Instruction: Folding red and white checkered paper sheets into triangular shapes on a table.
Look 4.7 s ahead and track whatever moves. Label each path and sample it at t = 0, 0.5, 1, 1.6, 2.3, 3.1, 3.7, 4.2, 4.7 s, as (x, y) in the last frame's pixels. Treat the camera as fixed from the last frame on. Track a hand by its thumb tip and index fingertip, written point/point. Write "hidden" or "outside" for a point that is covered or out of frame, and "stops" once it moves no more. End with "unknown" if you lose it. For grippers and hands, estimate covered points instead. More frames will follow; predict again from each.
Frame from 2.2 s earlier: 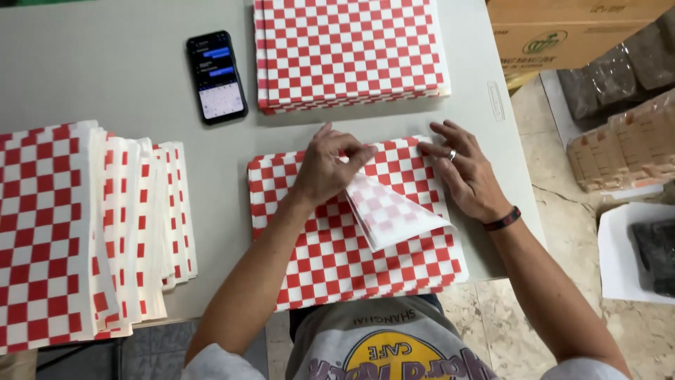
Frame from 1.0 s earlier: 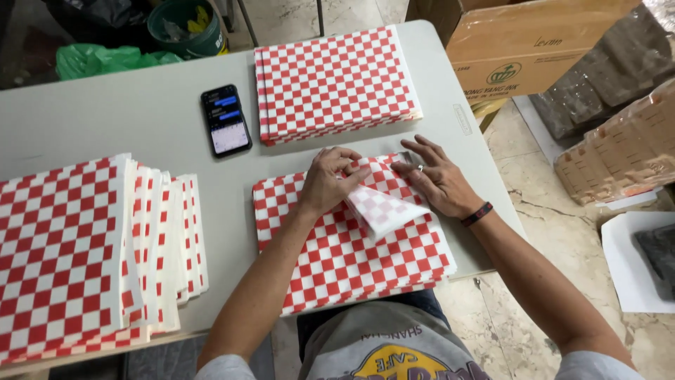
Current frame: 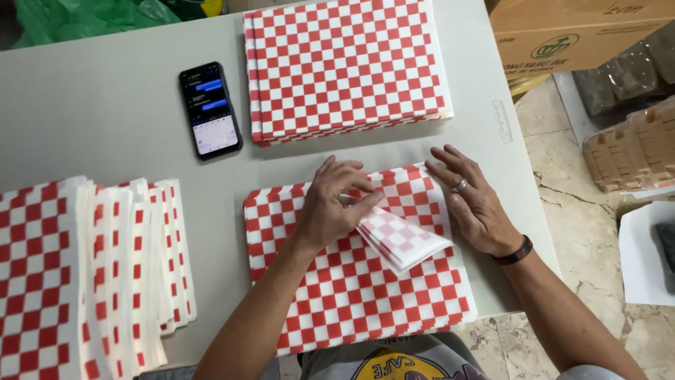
left hand: (381, 198)/(371, 187) (379, 192)/(362, 205) (378, 187)/(362, 200) (381, 195)/(372, 185) (375, 193)/(376, 195) (381, 194)/(367, 200) (378, 188)/(364, 206) (383, 194)/(368, 202) (373, 190)/(367, 195)
right hand: (452, 194)/(427, 163) (437, 193)/(415, 179) (448, 186)/(422, 168) (454, 186)/(434, 150) (466, 182)/(432, 168) (438, 193)/(416, 179) (449, 188)/(421, 172) (437, 197)/(410, 180) (445, 188)/(424, 177)

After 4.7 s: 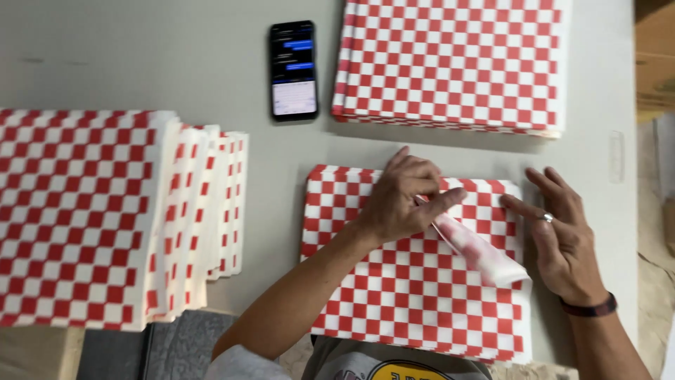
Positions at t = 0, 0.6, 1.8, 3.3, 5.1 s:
bunch of red and white checkered paper sheets: (475, 252) (469, 255) (469, 249) (479, 241) (483, 236)
left hand: (460, 202)/(445, 204) (462, 207)/(453, 185) (457, 207)/(445, 210) (449, 191)/(447, 204) (464, 224)/(470, 207)
right hand: (539, 220)/(512, 200) (553, 226)/(530, 185) (308, 78)/(307, 50) (524, 229)/(506, 199) unknown

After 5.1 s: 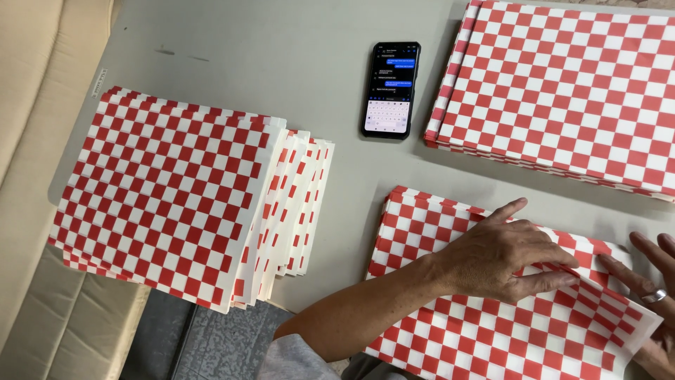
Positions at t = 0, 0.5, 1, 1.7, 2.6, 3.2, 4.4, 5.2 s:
bunch of red and white checkered paper sheets: (585, 304) (568, 325) (556, 330) (565, 321) (575, 308) (558, 316) (568, 302) (557, 310)
left hand: (563, 286)/(573, 267) (557, 262)/(545, 267) (559, 255)/(532, 278) (567, 276)/(557, 250) (568, 265)/(537, 263) (559, 270)/(533, 262) (561, 257)/(538, 255) (552, 268)/(547, 252)

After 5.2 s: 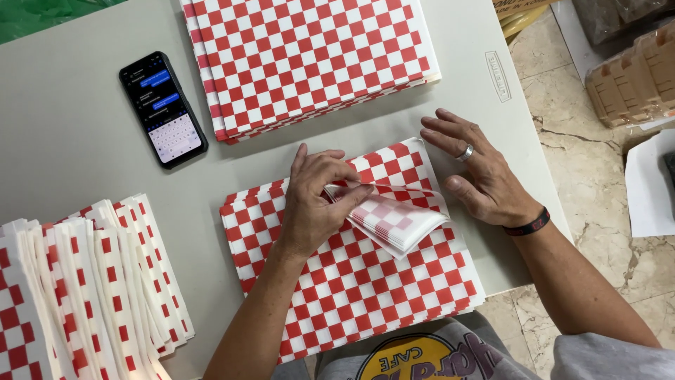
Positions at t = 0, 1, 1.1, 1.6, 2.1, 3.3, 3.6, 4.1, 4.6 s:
bunch of red and white checkered paper sheets: (390, 223) (387, 228) (388, 237) (394, 223) (393, 223) (401, 229) (391, 211) (383, 238) (394, 219)
left hand: (370, 191)/(358, 181) (346, 181)/(351, 203) (361, 183)/(350, 204) (368, 188)/(354, 195) (367, 189)/(360, 166) (382, 202)/(382, 193) (367, 190)/(363, 150) (344, 175)/(347, 203) (368, 187)/(349, 197)
right hand: (447, 182)/(421, 133) (442, 178)/(411, 158) (437, 177)/(408, 159) (427, 186)/(401, 165) (427, 174)/(426, 173) (430, 175)/(432, 179) (434, 194)/(418, 174) (451, 175)/(411, 155) (435, 188)/(400, 163)

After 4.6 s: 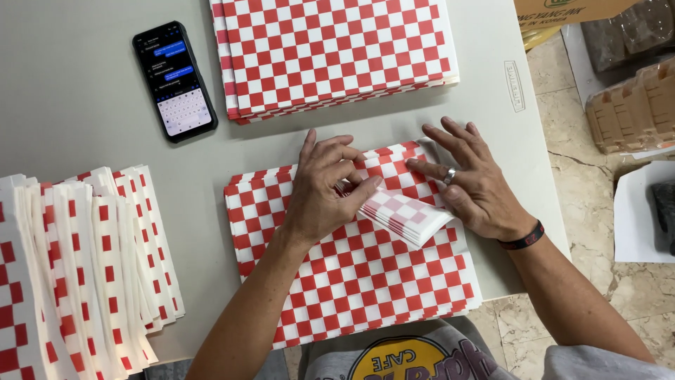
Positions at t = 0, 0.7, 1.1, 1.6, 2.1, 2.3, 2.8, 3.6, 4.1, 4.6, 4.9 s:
bunch of red and white checkered paper sheets: (401, 216) (404, 212) (403, 221) (404, 223) (406, 224) (406, 219) (406, 216) (411, 212) (401, 228) (402, 197) (395, 228)
left hand: (378, 181)/(358, 190) (380, 180)/(362, 192) (380, 186)/(368, 161) (377, 189)/(374, 180) (379, 189)/(361, 192) (380, 187)/(363, 189) (380, 185)/(368, 176) (378, 180)/(376, 163) (361, 188)/(363, 188) (364, 167)/(379, 163) (356, 164)/(359, 194)
right hand: (448, 188)/(413, 160) (443, 181)/(416, 162) (464, 170)/(435, 162) (455, 168)/(442, 172) (450, 167)/(425, 160) (446, 172)/(422, 162) (457, 171)/(445, 133) (439, 168)/(455, 177) (447, 169)/(442, 176) (464, 198)/(431, 197) (489, 193)/(437, 165)

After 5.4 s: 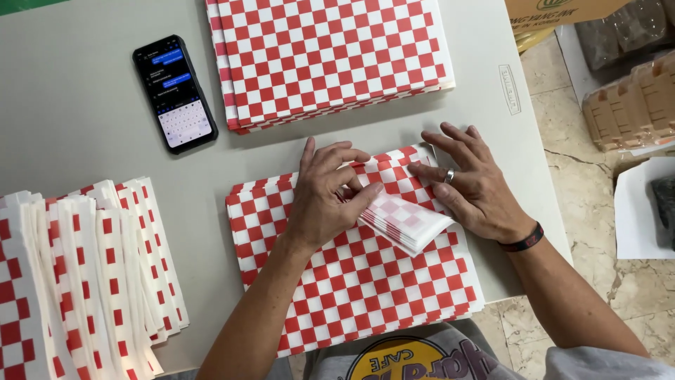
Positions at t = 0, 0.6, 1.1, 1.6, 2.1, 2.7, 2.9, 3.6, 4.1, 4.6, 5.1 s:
left hand: (380, 188)/(360, 198) (376, 181)/(364, 195) (382, 189)/(363, 195) (382, 183)/(361, 198) (378, 182)/(361, 193) (381, 185)/(363, 185) (382, 186)/(362, 189) (381, 187)/(369, 171) (383, 182)/(363, 196) (383, 187)/(368, 172) (381, 184)/(367, 187)
right hand: (435, 186)/(414, 170) (455, 174)/(424, 158) (449, 179)/(422, 154) (445, 177)/(419, 163) (458, 170)/(425, 157) (461, 171)/(428, 150) (461, 169)/(427, 159) (460, 173)/(431, 141) (443, 178)/(417, 164) (458, 170)/(425, 155) (453, 176)/(423, 151)

